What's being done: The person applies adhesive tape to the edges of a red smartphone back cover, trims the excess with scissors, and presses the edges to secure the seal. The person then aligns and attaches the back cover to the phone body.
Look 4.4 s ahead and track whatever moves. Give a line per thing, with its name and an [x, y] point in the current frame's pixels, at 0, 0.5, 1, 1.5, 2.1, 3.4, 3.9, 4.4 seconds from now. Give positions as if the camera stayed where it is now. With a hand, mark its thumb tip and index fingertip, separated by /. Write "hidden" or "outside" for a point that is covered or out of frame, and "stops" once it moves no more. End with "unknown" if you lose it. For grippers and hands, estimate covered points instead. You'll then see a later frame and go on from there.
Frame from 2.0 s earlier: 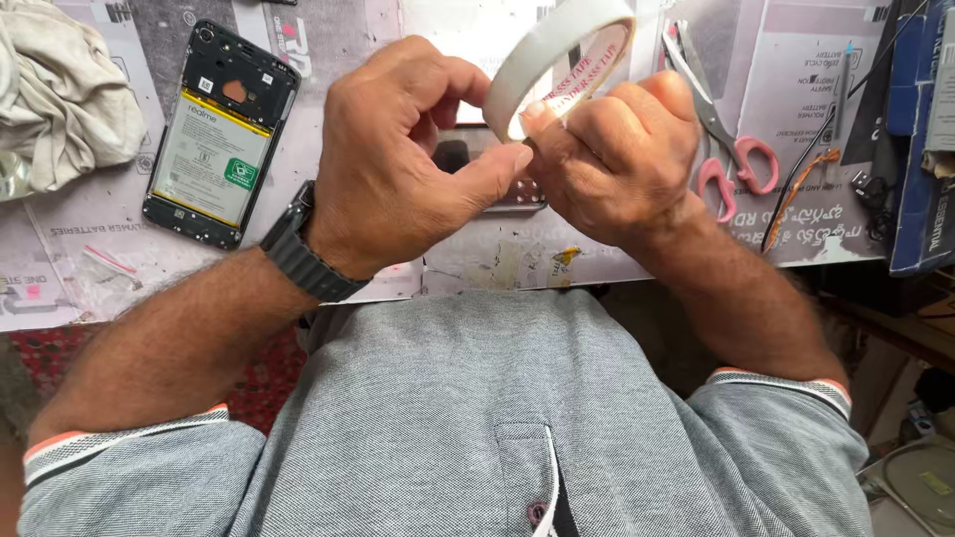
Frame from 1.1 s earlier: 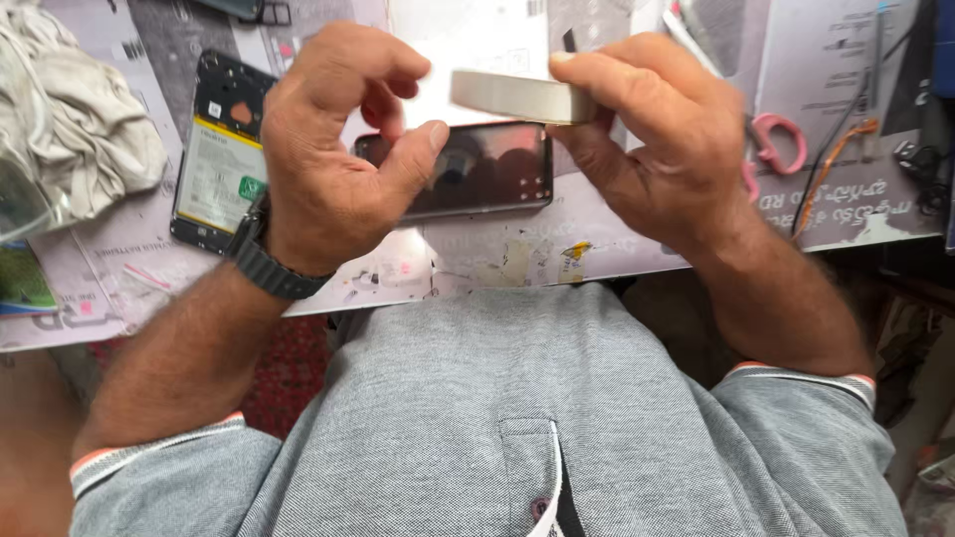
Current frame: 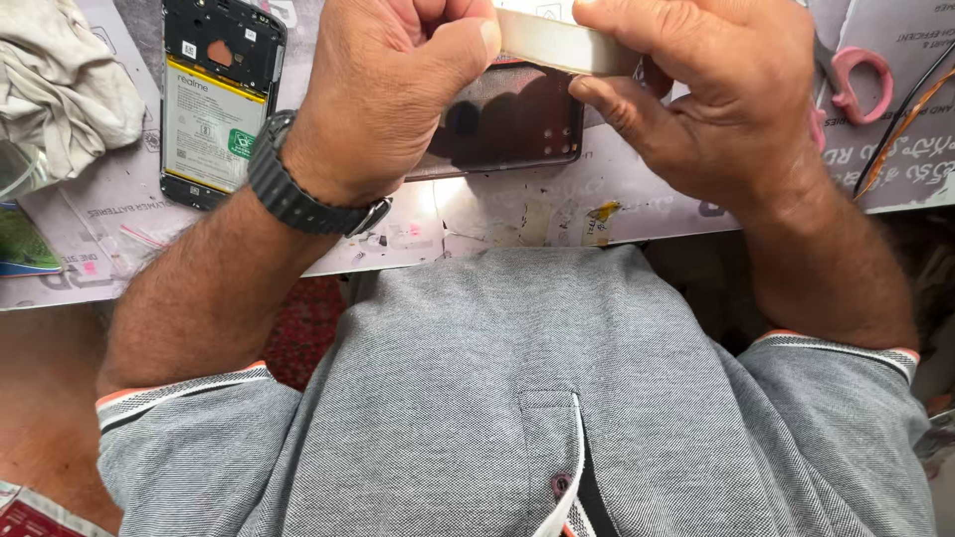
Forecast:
roll of adhesive tape: [567, 42] [593, 30] [564, 8] outside hidden outside outside hidden
pink-handled scissors: [839, 75] [839, 75] [839, 75] [818, 85] [587, 179] [508, 117] [845, 93] [791, 121]
left hand: [491, 33]/[484, 71] [471, 17]/[475, 73] [430, 2]/[473, 20] outside/[443, 22] outside outside/[444, 6] outside [377, 43]/[372, 64]
right hand: [588, 86]/[598, 17] [612, 90]/[643, 44] unknown

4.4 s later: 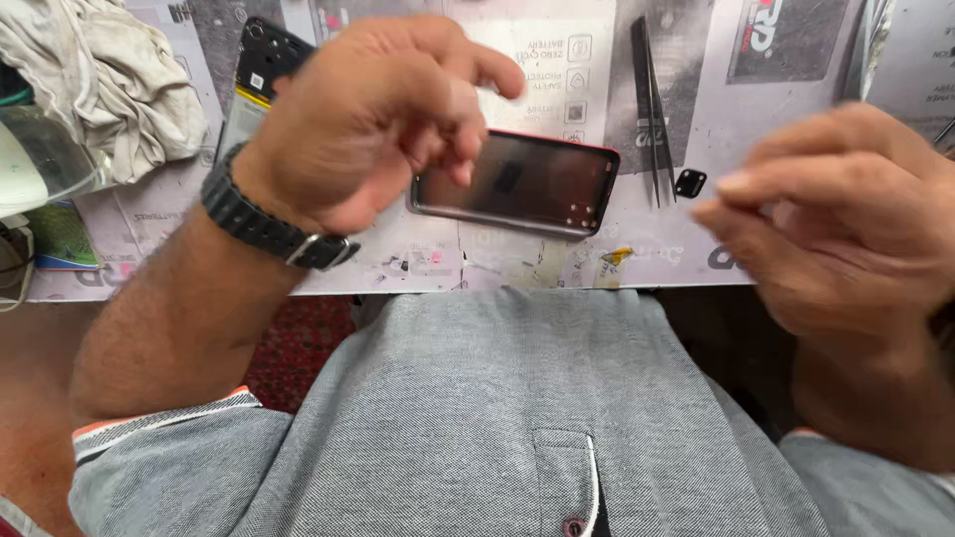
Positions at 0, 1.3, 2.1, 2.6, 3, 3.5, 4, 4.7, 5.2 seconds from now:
red phone back cover: [515, 180] [515, 180] [527, 210] [469, 196] [477, 231] [500, 250] [512, 244] [520, 230] [519, 219]
left hand: [446, 89]/[438, 107] [468, 235]/[468, 182] [483, 252]/[482, 175] [423, 178]/[422, 94] [431, 173]/[439, 121] [445, 186]/[460, 137] [540, 219]/[504, 156] [563, 257]/[512, 126] [552, 264]/[502, 110]
right hand: [697, 202]/[736, 170] [662, 228]/[686, 199] [611, 185]/[628, 131] [554, 181]/[588, 86] [546, 178]/[558, 116] [540, 192]/[557, 143] [540, 195]/[578, 122] [533, 186]/[570, 106] [545, 165]/[595, 94]

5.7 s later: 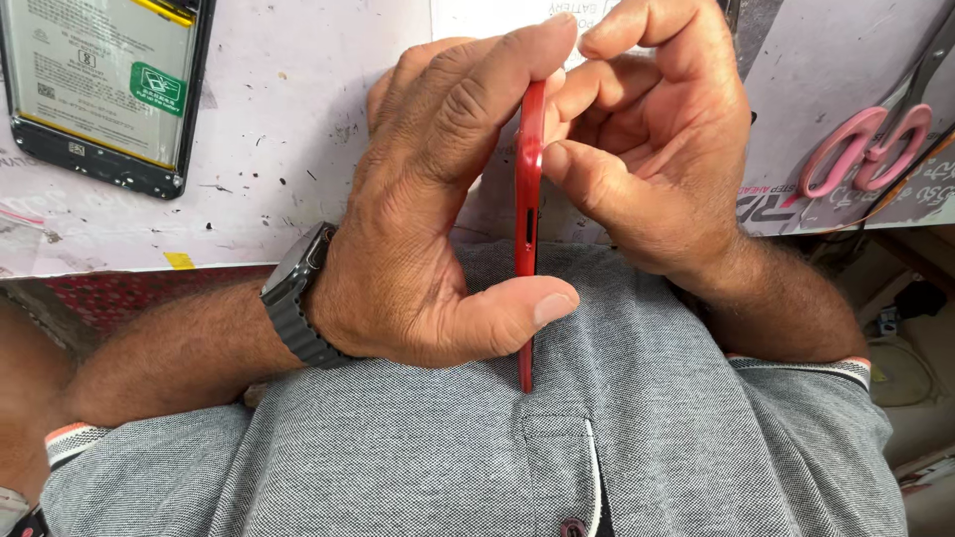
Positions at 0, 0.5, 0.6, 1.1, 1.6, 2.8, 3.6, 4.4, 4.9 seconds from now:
red phone back cover: [528, 224] [544, 222] [546, 220] [554, 216] [552, 215] [532, 222] [531, 225] [525, 229] [523, 231]
left hand: [561, 308]/[531, 60] [581, 322]/[550, 52] [583, 318]/[552, 52] [592, 316]/[560, 53] [594, 314]/[552, 47] [577, 325]/[548, 49] [578, 323]/[544, 60] [575, 331]/[547, 53] [568, 334]/[544, 61]
right hand: [545, 144]/[603, 43] [549, 131]/[609, 26] [546, 128]/[608, 19] [545, 120]/[606, 13] [545, 116]/outside [543, 127]/outside [531, 120]/[581, 5] [533, 133]/[586, 14] [530, 136]/[575, 18]

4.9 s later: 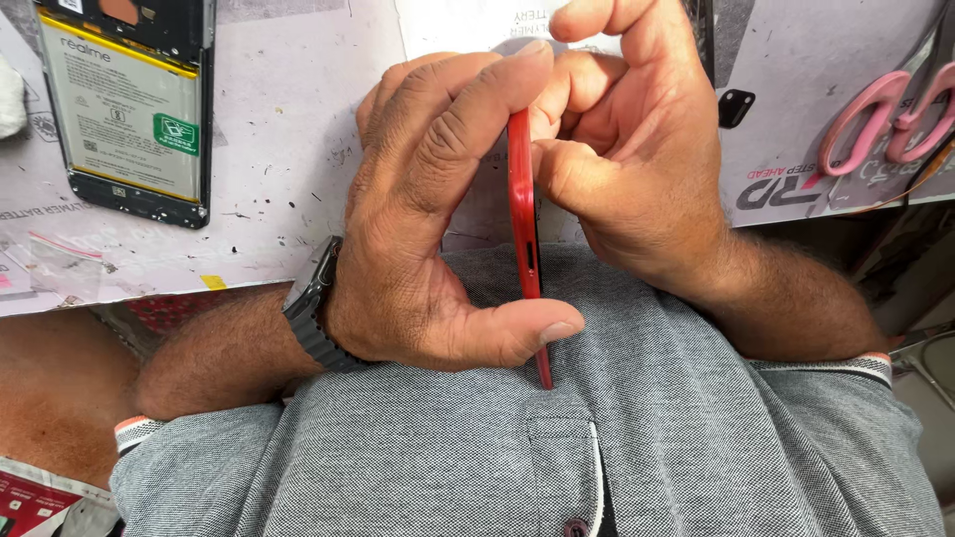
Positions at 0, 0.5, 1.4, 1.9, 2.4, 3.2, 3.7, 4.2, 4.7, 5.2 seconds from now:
red phone back cover: [528, 236] [529, 239] [483, 212] [522, 211] [523, 201] [519, 194] [518, 191] [517, 189] stops
metal tweezers: [701, 33] [739, 56] [808, 98] [749, 154] [746, 143] [741, 132] [738, 129] [736, 134] [742, 126] [733, 123]
left hand: [577, 336]/[528, 72] [572, 325]/[516, 76] [461, 214]/[505, 43] [547, 284]/[515, 47] [557, 281]/[518, 38] [552, 275]/[510, 36] [554, 275]/[516, 22] [545, 275]/[512, 24] [541, 272]/[499, 25] [541, 271]/[502, 15]
right hand: [533, 142]/[569, 24] [575, 150]/[656, 38] [722, 124]/[759, 94] [628, 155]/[939, 18] [635, 148]/outside [628, 141]/outside [629, 140]/outside [627, 143]/outside [629, 139]/outside [622, 134]/outside

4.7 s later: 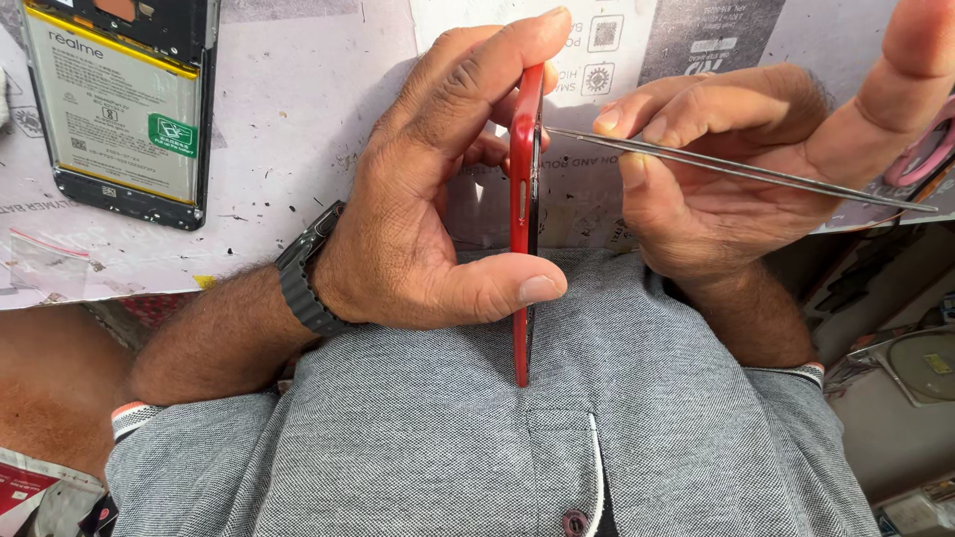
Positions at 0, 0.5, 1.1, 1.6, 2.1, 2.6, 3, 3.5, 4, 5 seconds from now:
metal tweezers: [739, 169] [732, 166] [732, 170] [732, 170] [729, 139] [739, 148] [816, 80] [755, 9] stops
left hand: [546, 296]/[515, 66] [546, 295]/[518, 56] [548, 295]/[520, 56] [556, 288]/[518, 58] [549, 277]/[507, 61] [543, 276]/[504, 64] [545, 290]/[512, 62] [544, 293]/[520, 46] [544, 310]/[514, 57] [548, 308]/[508, 66]
right hand: [628, 158]/[922, 55] [621, 153]/[890, 61] [620, 154]/[896, 56] [619, 155]/[869, 45] [617, 137]/outside [642, 133]/[807, 34] [775, 127]/[832, 88] [686, 169]/[706, 72] [641, 160]/[618, 146] [563, 117]/[561, 118]

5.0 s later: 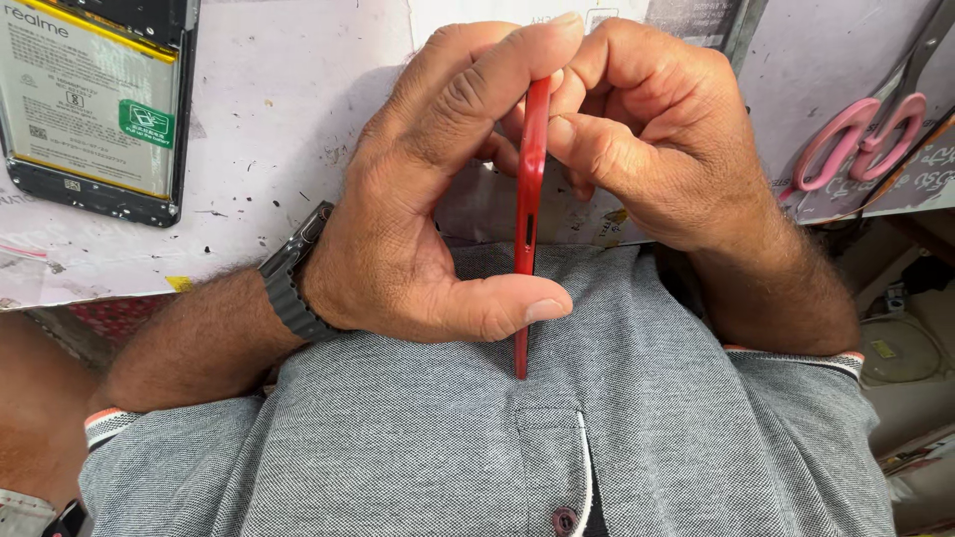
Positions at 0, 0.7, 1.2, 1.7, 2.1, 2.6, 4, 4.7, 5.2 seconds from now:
pink-handled scissors: [883, 107] [883, 107] [883, 107] [883, 107] [883, 107] [883, 107] hidden [657, 223] [524, 183]
red phone back cover: [528, 218] [536, 210] [536, 206] [517, 210] [516, 213] [517, 213] [363, 170] [310, 150] [385, 181]
left hand: [549, 309]/[518, 72] [566, 319]/[551, 44] [576, 319]/[558, 22] [559, 303]/[541, 36] [559, 302]/[549, 36] [564, 304]/[549, 35] [236, 70]/outside [154, 11]/outside [255, 205]/outside
right hand: [562, 122]/[559, 122] [522, 104]/outside [532, 94]/outside [560, 123]/[594, 2] [536, 103]/[571, 32] [537, 109]/[590, 15] [709, 164]/[761, 135] [637, 340]/[639, 182] [522, 246]/[547, 172]

